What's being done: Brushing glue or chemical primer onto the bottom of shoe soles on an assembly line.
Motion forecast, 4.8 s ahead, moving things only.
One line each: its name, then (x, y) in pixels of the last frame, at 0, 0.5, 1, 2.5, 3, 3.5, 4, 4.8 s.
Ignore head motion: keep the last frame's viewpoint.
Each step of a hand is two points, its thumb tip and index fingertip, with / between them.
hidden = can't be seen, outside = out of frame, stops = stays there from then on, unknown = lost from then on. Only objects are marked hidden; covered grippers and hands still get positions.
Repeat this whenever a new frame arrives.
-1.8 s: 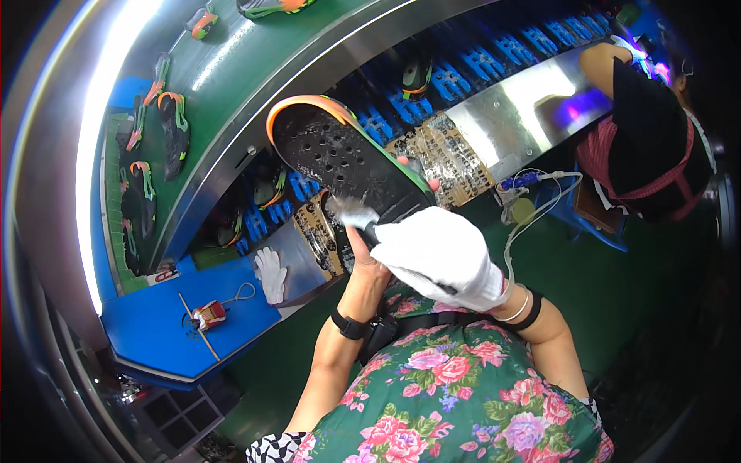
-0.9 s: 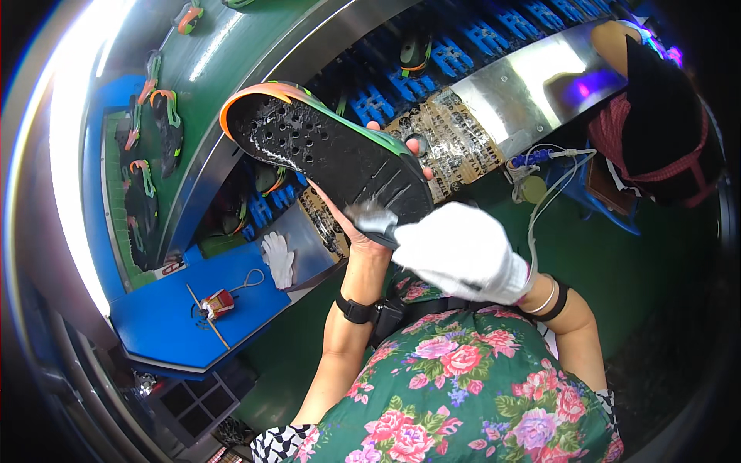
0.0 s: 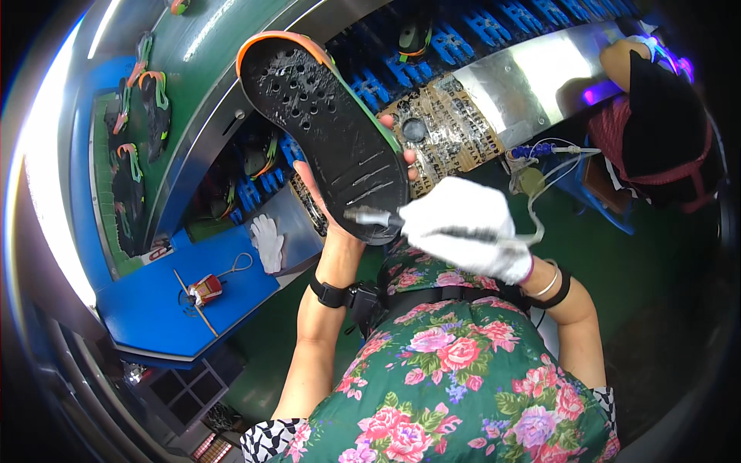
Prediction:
glue brush with feed tube: (396, 220) (392, 231) (390, 249) (389, 226) (438, 84) (389, 270) (433, 186) (424, 179)
black sole with orange-green rim: (330, 137) (351, 135) (392, 143) (391, 124) (404, 160) (335, 134) (181, 69) hidden
black sole with orange-green rim: (155, 113) (155, 113) (155, 113) (155, 113) (155, 113) (155, 113) (155, 113) (154, 181)
left hand: (290, 163)/(369, 115) (290, 150)/(380, 117) (331, 146)/(395, 137) (319, 129)/(389, 118) (354, 160)/(423, 158) (296, 147)/(372, 122) (163, 112)/(199, 40) (155, 160)/(139, 174)
right hand: (418, 238)/(415, 227) (422, 265)/(400, 255) (422, 282)/(396, 278) (415, 254)/(411, 245) (460, 127)/(451, 107) (413, 275)/(405, 262) (453, 191)/(447, 174) (444, 177)/(436, 162)

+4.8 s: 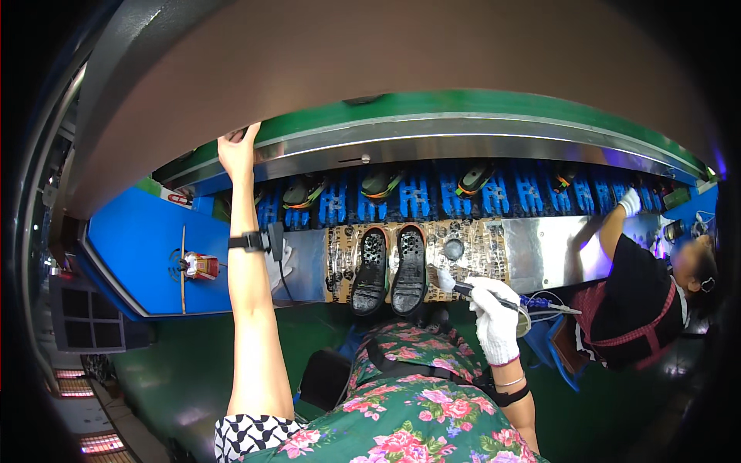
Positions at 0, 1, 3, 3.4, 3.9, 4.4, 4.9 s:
glue brush with feed tube: (463, 288) (433, 280) (481, 294) (470, 303) (477, 310) (484, 314) (474, 315)
black sole with orange-green rim: (237, 134) (328, 211) (457, 248) (458, 243) (455, 241) (463, 237) (372, 219)
left hand: (257, 121)/(230, 117) (285, 236)/(328, 204) (376, 260)/(453, 263) (378, 263)/(470, 269) (374, 271)/(474, 265) (396, 273)/(471, 254) (313, 249)/(386, 212)
right hand: (478, 293)/(477, 280) (454, 288)/(452, 271) (481, 321)/(485, 318) (478, 342)/(473, 324) (479, 342)/(480, 337) (489, 334)/(501, 328) (493, 329)/(497, 316)

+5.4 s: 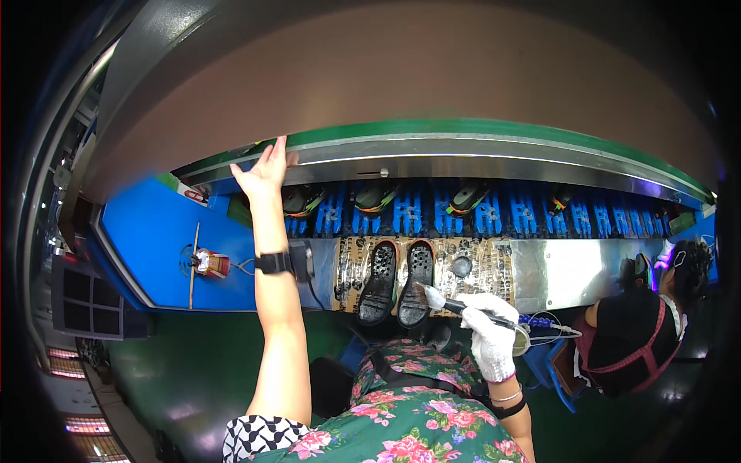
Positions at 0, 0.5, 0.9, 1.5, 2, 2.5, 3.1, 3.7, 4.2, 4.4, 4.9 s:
glue brush with feed tube: (454, 306) (458, 311) (481, 311) (515, 320) (530, 314) (537, 315) (551, 282) (571, 279) (532, 282) (534, 277) (503, 286)
black sole with orange-green rim: hidden hidden hidden (478, 142) (506, 295) (527, 293) (550, 288) (525, 298) (487, 283) (482, 285) (488, 263)
left hand: (231, 165)/(271, 145) (260, 131)/(221, 130) (411, 138)/(386, 96) (422, 169)/(413, 156) (468, 298)/(482, 279) (478, 326)/(507, 294) (463, 253)/(524, 261) (456, 265)/(492, 260) (422, 262)/(447, 255) (416, 265)/(454, 261) (426, 259)/(484, 277)
right hand: (467, 315)/(469, 302) (470, 321)/(473, 308) (495, 320)/(496, 308) (525, 330)/(526, 318) (542, 327)/(544, 312) (535, 337)/(548, 325) (551, 308)/(560, 305) (556, 314)/(568, 302) (524, 324)/(533, 309) (530, 318)/(535, 298) (508, 315)/(514, 296)

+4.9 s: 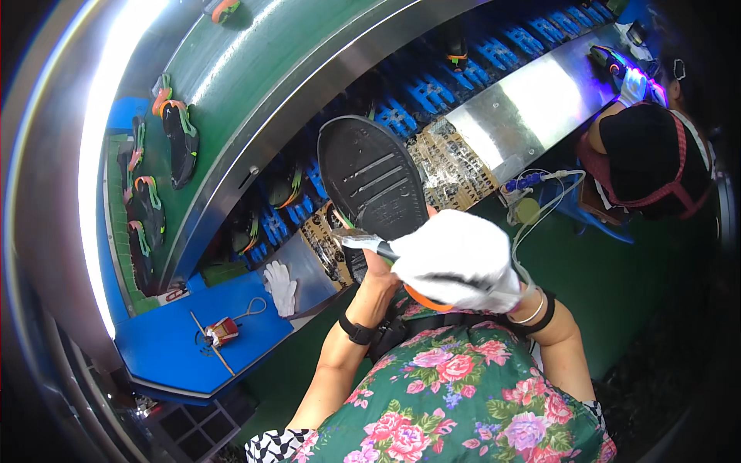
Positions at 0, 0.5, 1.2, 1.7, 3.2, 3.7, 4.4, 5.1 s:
glue brush with feed tube: (386, 249) (391, 243) (402, 267) (420, 258) (452, 256) (456, 255) (456, 263) (457, 265)
black sole with orange-green rim: (380, 208) (372, 203) (349, 200) (347, 198) (376, 182) (376, 181) (360, 183) (365, 178)
left hand: (339, 226)/(412, 199) (323, 217)/(418, 206) (301, 227)/(386, 192) (295, 229)/(380, 181) (328, 197)/(416, 187) (343, 197)/(423, 192) (362, 201)/(417, 191) (361, 198)/(419, 180)
right hand: (419, 271)/(400, 259) (414, 276)/(394, 263) (423, 295)/(415, 284) (441, 276)/(441, 265) (471, 277)/(472, 267) (475, 273)/(474, 262) (476, 284)/(474, 274) (476, 292)/(470, 286)

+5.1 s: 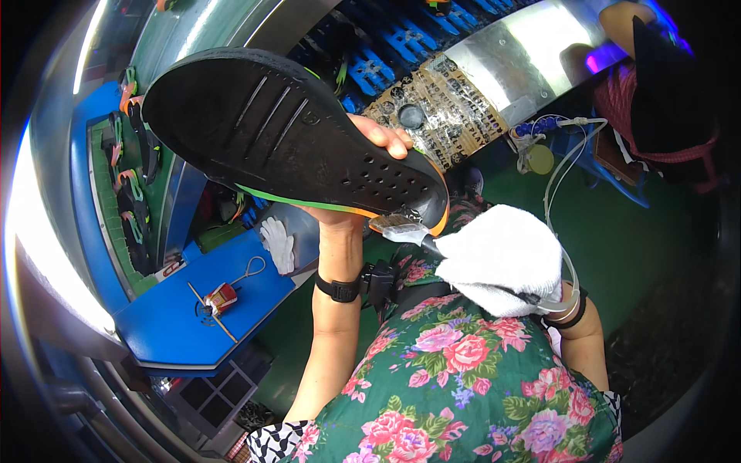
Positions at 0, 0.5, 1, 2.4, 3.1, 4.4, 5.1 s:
glue brush with feed tube: (428, 242) (425, 247) (430, 251) (433, 262) (451, 237) (410, 254) (413, 232)
black sole with orange-green rim: (296, 144) (300, 140) (300, 153) (291, 169) (302, 160) (389, 132) (419, 149)
left hand: (293, 170)/(372, 136) (301, 165)/(374, 130) (295, 175)/(373, 146) (283, 188)/(368, 161) (298, 177)/(372, 157) (297, 115)/(407, 107) (374, 95)/(428, 130)
right hand: (454, 275)/(443, 273) (451, 283)/(438, 277) (463, 291)/(443, 282) (459, 298)/(443, 300) (476, 265)/(475, 259) (437, 274)/(420, 269) (445, 262)/(430, 256)

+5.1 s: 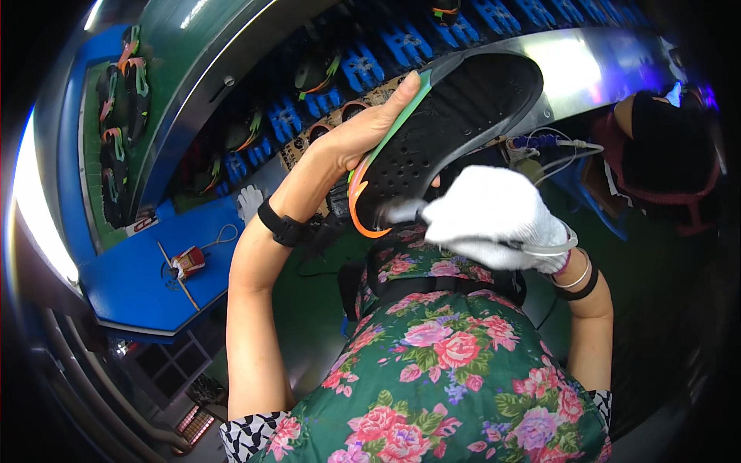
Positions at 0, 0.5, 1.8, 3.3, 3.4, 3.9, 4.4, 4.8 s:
glue brush with feed tube: (423, 213) (452, 132) (407, 121) (401, 211) (416, 173) (409, 229) (421, 210) (423, 207)
black sole with orange-green rim: (434, 137) (420, 143) (410, 124) (363, 100) (353, 98) (350, 102) (368, 90) (404, 98)
left hand: (407, 75)/(444, 122) (389, 121)/(435, 122) (375, 152)/(445, 142) (322, 114)/(427, 84) (315, 109)/(419, 79) (304, 111)/(406, 75) (306, 114)/(417, 80) (326, 104)/(440, 96)
right hand: (448, 248)/(437, 238) (475, 170)/(473, 150) (430, 197)/(406, 162) (427, 233)/(421, 219) (436, 221)/(429, 206) (435, 254)/(433, 241) (436, 245)/(431, 233) (446, 245)/(435, 230)

